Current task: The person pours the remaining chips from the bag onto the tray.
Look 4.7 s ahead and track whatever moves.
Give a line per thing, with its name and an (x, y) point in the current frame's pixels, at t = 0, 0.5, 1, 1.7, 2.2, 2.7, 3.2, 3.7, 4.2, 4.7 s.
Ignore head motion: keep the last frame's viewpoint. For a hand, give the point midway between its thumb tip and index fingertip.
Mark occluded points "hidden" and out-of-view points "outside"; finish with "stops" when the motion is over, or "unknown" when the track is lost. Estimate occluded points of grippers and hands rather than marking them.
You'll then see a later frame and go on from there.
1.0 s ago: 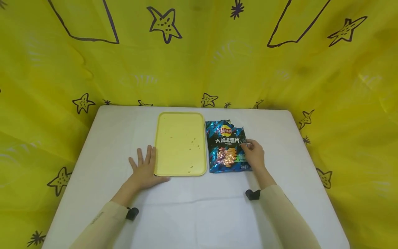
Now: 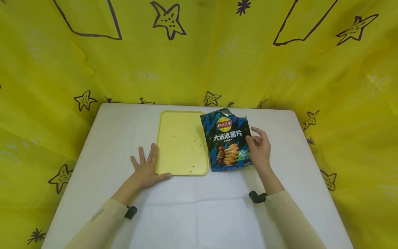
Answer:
blue Lay's chip bag: (226, 141) (226, 139) (224, 137) (225, 133) (223, 132) (216, 135) stops
right hand: (253, 132) (251, 132) (247, 127) (245, 120) (237, 119) (225, 120) (218, 119) (218, 118) (216, 119) (214, 119)

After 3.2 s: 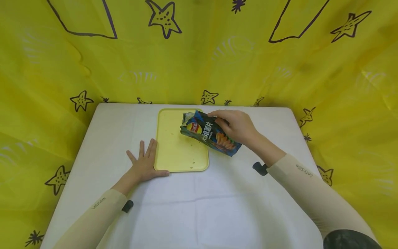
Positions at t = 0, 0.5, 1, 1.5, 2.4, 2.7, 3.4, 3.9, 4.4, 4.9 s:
blue Lay's chip bag: (211, 133) (211, 134) (212, 133) (211, 133) (209, 131) (208, 132) (207, 132) (203, 130) (204, 130) (204, 134)
right hand: (215, 117) (215, 116) (213, 117) (211, 117) (207, 115) (204, 114) (203, 115) (199, 115) (200, 117) (198, 122)

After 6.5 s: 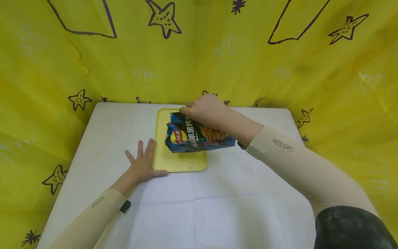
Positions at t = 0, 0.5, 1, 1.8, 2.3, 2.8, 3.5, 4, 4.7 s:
right hand: (189, 116) (189, 119) (187, 117) (201, 130) (206, 129) (207, 122) (200, 120) stops

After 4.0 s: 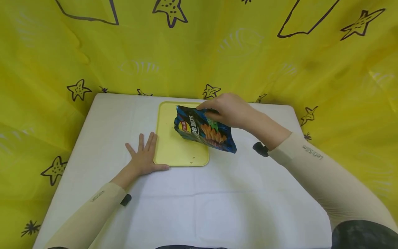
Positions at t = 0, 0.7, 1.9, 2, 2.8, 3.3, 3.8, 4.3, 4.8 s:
blue Lay's chip bag: (205, 129) (205, 129) (201, 131) (202, 131) (200, 130) (201, 131) (200, 131) (196, 125) (200, 128)
right hand: (205, 114) (203, 114) (194, 119) (194, 119) (195, 117) (197, 118) (195, 117) (194, 115) (192, 115)

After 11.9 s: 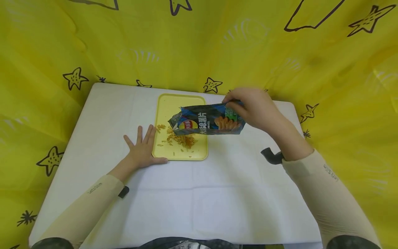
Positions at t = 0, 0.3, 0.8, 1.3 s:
blue Lay's chip bag: (208, 120) (211, 121) (235, 105) hidden
right hand: (229, 105) (245, 111) (264, 118) unknown

